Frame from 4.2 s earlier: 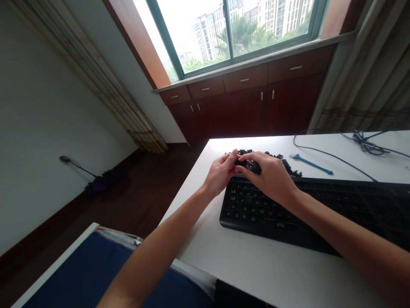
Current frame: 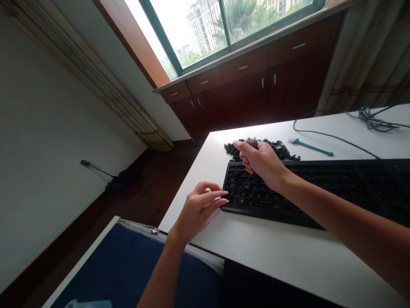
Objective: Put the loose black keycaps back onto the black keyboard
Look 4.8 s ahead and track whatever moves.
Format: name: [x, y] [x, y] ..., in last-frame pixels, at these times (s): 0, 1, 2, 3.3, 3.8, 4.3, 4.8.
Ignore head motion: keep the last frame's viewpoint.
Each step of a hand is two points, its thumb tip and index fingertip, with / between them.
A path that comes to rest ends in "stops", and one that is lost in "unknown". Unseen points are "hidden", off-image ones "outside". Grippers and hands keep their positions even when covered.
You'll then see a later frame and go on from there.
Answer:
black-handled metal tool: [252, 145] [247, 149] [233, 154] [234, 153] [233, 154] [230, 157] [229, 157]
right hand: [234, 142]/[248, 156] [229, 146]/[243, 160] [213, 151]/[232, 165] [214, 151]/[231, 165] [212, 152]/[228, 166] [209, 155]/[227, 171] [208, 155]/[226, 172]

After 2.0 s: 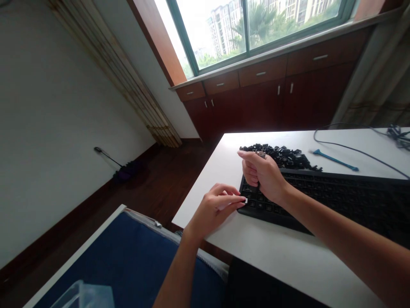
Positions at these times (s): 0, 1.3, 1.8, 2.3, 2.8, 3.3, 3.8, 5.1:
black-handled metal tool: [259, 157] [260, 156] [259, 157] [256, 160] [256, 160] [248, 167] [240, 174] [257, 166]
left hand: [240, 206]/[247, 199] [236, 203]/[246, 200] [237, 205]/[248, 202] [237, 205]/[248, 202] [237, 205]/[249, 202] [243, 213]/[239, 192] [249, 220]/[243, 189] [249, 217]/[242, 185]
right hand: [240, 152]/[257, 168] [241, 152]/[256, 167] [239, 152]/[254, 168] [237, 155]/[252, 172] [236, 155]/[251, 174] [226, 164]/[244, 184] [219, 174]/[237, 193] [250, 175]/[249, 172]

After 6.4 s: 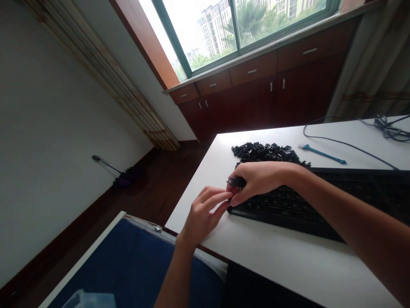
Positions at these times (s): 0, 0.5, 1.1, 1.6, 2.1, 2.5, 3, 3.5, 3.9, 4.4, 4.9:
black-handled metal tool: [237, 182] [240, 177] [240, 179] [241, 175] [242, 174] [246, 162] stops
left hand: [227, 205]/[234, 196] [230, 207]/[232, 197] [231, 208]/[237, 198] [237, 212]/[247, 206] [235, 209]/[244, 204] [234, 208]/[243, 203] [235, 208]/[245, 204] [235, 208]/[245, 204] [234, 208]/[245, 205] [235, 207]/[243, 201] [238, 211]/[242, 192]
right hand: [233, 206]/[236, 198] [234, 202]/[237, 195] [237, 199]/[236, 195] [237, 190]/[240, 189] [236, 188]/[241, 186] [233, 173]/[249, 177] stops

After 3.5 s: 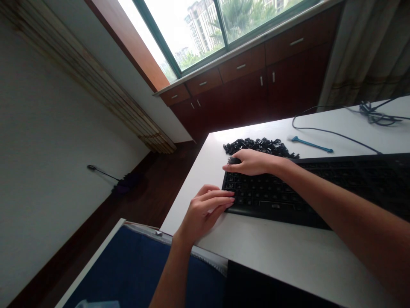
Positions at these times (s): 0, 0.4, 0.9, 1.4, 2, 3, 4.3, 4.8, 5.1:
black-handled metal tool: [234, 161] [235, 161] [234, 162] [234, 162] [306, 146] [353, 208] [354, 223] [364, 213] [367, 204]
left hand: [226, 206]/[236, 202] [225, 206]/[235, 202] [226, 205]/[233, 199] [229, 209]/[231, 189] [240, 212]/[248, 203] [314, 209]/[320, 202] [314, 225]/[295, 205] [316, 225]/[297, 206] [315, 222]/[307, 201]
right hand: [223, 172]/[238, 173] [223, 172]/[237, 173] [223, 173]/[236, 173] [224, 172]/[239, 173] [286, 160]/[294, 156] [341, 209]/[315, 197] [335, 219]/[318, 212] [335, 213]/[319, 200] [338, 201]/[321, 187]

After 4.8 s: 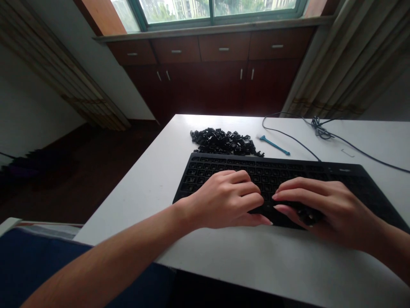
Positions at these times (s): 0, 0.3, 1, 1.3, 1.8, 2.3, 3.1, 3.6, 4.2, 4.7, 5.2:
black-handled metal tool: [309, 215] [313, 207] [313, 203] [314, 199] [311, 196] [311, 193] [336, 233] [337, 246] [338, 262] [305, 253] [305, 253]
left hand: [271, 227]/[256, 206] [271, 223]/[266, 202] [274, 227]/[267, 202] [262, 204]/[277, 194] [260, 199]/[275, 187] [191, 220]/[190, 198] [198, 224]/[201, 199] [199, 224]/[198, 196] stops
right hand: [286, 213]/[277, 202] [291, 202]/[281, 189] [292, 199]/[285, 189] [291, 197]/[284, 188] [292, 194]/[285, 186] [290, 194]/[284, 185] [312, 222]/[304, 206] unknown

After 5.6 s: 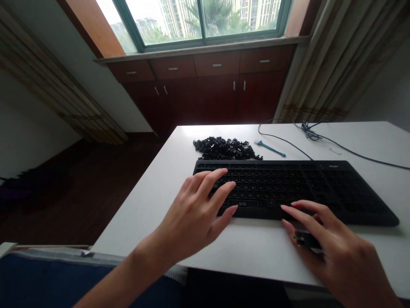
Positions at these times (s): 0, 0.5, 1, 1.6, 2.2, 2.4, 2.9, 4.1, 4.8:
black-handled metal tool: [307, 240] [310, 240] [301, 212] [288, 174] [290, 180] [288, 182] [294, 175] hidden [293, 177]
left hand: [232, 209]/[236, 186] [261, 216]/[264, 206] [260, 210]/[262, 203] [246, 187]/[256, 180] [247, 189]/[257, 183] [247, 188]/[256, 182] [249, 189]/[258, 181] stops

